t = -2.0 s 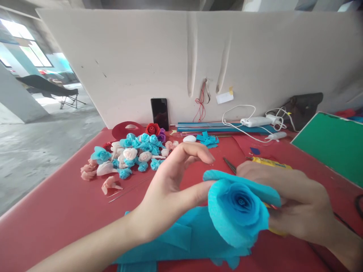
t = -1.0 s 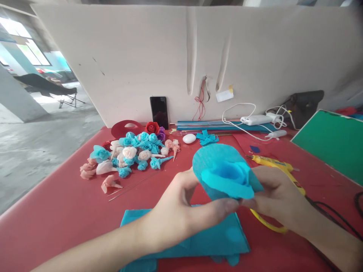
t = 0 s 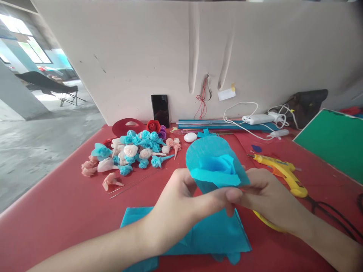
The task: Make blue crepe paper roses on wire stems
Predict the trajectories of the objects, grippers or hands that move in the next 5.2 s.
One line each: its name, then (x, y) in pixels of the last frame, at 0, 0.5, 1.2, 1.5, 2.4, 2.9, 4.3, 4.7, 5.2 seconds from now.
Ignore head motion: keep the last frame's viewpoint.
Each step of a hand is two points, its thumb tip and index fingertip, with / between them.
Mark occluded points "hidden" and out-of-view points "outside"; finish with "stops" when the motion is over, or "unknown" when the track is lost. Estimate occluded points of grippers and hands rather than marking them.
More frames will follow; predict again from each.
blue crepe paper rose on wire stem: (216, 166) (217, 169) (215, 169) (214, 170) (216, 170) (232, 165) (228, 197) stops
left hand: (245, 191)/(238, 209) (243, 190)/(242, 216) (240, 181)/(230, 207) (239, 182)/(237, 212) (227, 169)/(224, 197) (237, 210)/(241, 160) (226, 216)/(243, 186) (218, 205)/(239, 207) (220, 201)/(228, 217)
right hand: (222, 203)/(228, 216) (225, 202)/(228, 214) (220, 208)/(222, 210) (220, 208)/(226, 218) (219, 196)/(230, 211) (239, 186)/(257, 205) (236, 215)/(254, 243) (237, 219)/(256, 246) (237, 221)/(259, 246)

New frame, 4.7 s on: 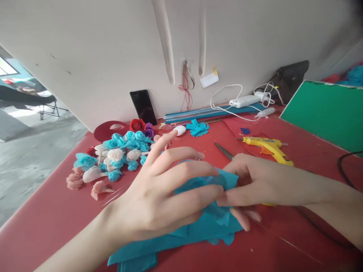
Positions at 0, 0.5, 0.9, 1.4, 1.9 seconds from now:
blue crepe paper rose on wire stem: (209, 187) (208, 187) (207, 196) (216, 197) (206, 192)
left hand: (200, 197)/(219, 196) (201, 193)/(209, 208) (209, 207)/(222, 176) (209, 201)/(209, 198) (202, 194)/(214, 203)
right hand: (218, 208)/(237, 232) (218, 210)/(241, 230) (219, 211)/(241, 216) (217, 206)/(239, 211) (217, 207)/(231, 214)

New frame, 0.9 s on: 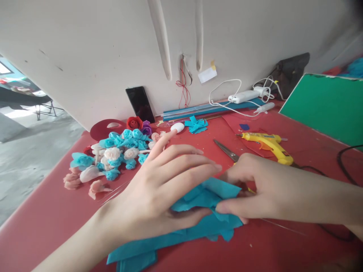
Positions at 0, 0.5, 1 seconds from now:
blue crepe paper rose on wire stem: (204, 194) (214, 195) (204, 190)
left hand: (207, 206)/(220, 173) (207, 199)/(206, 196) (200, 192)/(212, 201)
right hand: (217, 209)/(240, 214) (215, 204)/(238, 209) (215, 205)/(229, 211)

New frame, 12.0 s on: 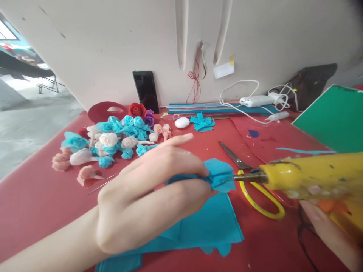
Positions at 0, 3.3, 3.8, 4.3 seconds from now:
blue crepe paper rose on wire stem: hidden (208, 173) (208, 174) (212, 182)

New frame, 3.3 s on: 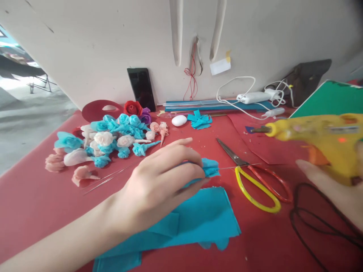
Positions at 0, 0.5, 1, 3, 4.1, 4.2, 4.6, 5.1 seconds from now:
blue crepe paper rose on wire stem: (204, 170) (203, 171) (206, 178) (216, 189) (202, 172) (211, 146) (210, 148) (201, 158)
left hand: (201, 176)/(203, 183) (202, 176)/(203, 188) (208, 187)/(204, 196) (216, 212)/(228, 223) (212, 204)/(215, 140) (216, 195)/(188, 92) (232, 193)/(230, 204) (231, 186)/(226, 224)

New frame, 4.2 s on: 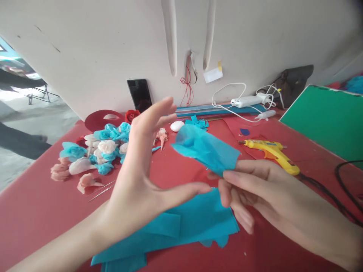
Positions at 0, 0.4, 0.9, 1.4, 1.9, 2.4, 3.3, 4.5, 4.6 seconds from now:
blue crepe paper rose on wire stem: (205, 150) (204, 152) (197, 160) (199, 159) (200, 159) (203, 158) (185, 142) (196, 163) (196, 166)
left hand: (210, 191)/(183, 109) (223, 188)/(221, 197) (222, 183)/(219, 214) (221, 183)/(216, 223) (221, 185)/(218, 218) (218, 190)/(220, 216) (202, 173)/(189, 189) (222, 190)/(214, 197) (220, 191)/(211, 190)
right hand: (221, 174)/(227, 210) (215, 180)/(216, 207) (211, 187)/(208, 207) (213, 184)/(216, 211) (217, 181)/(218, 211) (212, 181)/(214, 209) (218, 167)/(216, 177) (213, 182)/(202, 197) (216, 184)/(214, 207)

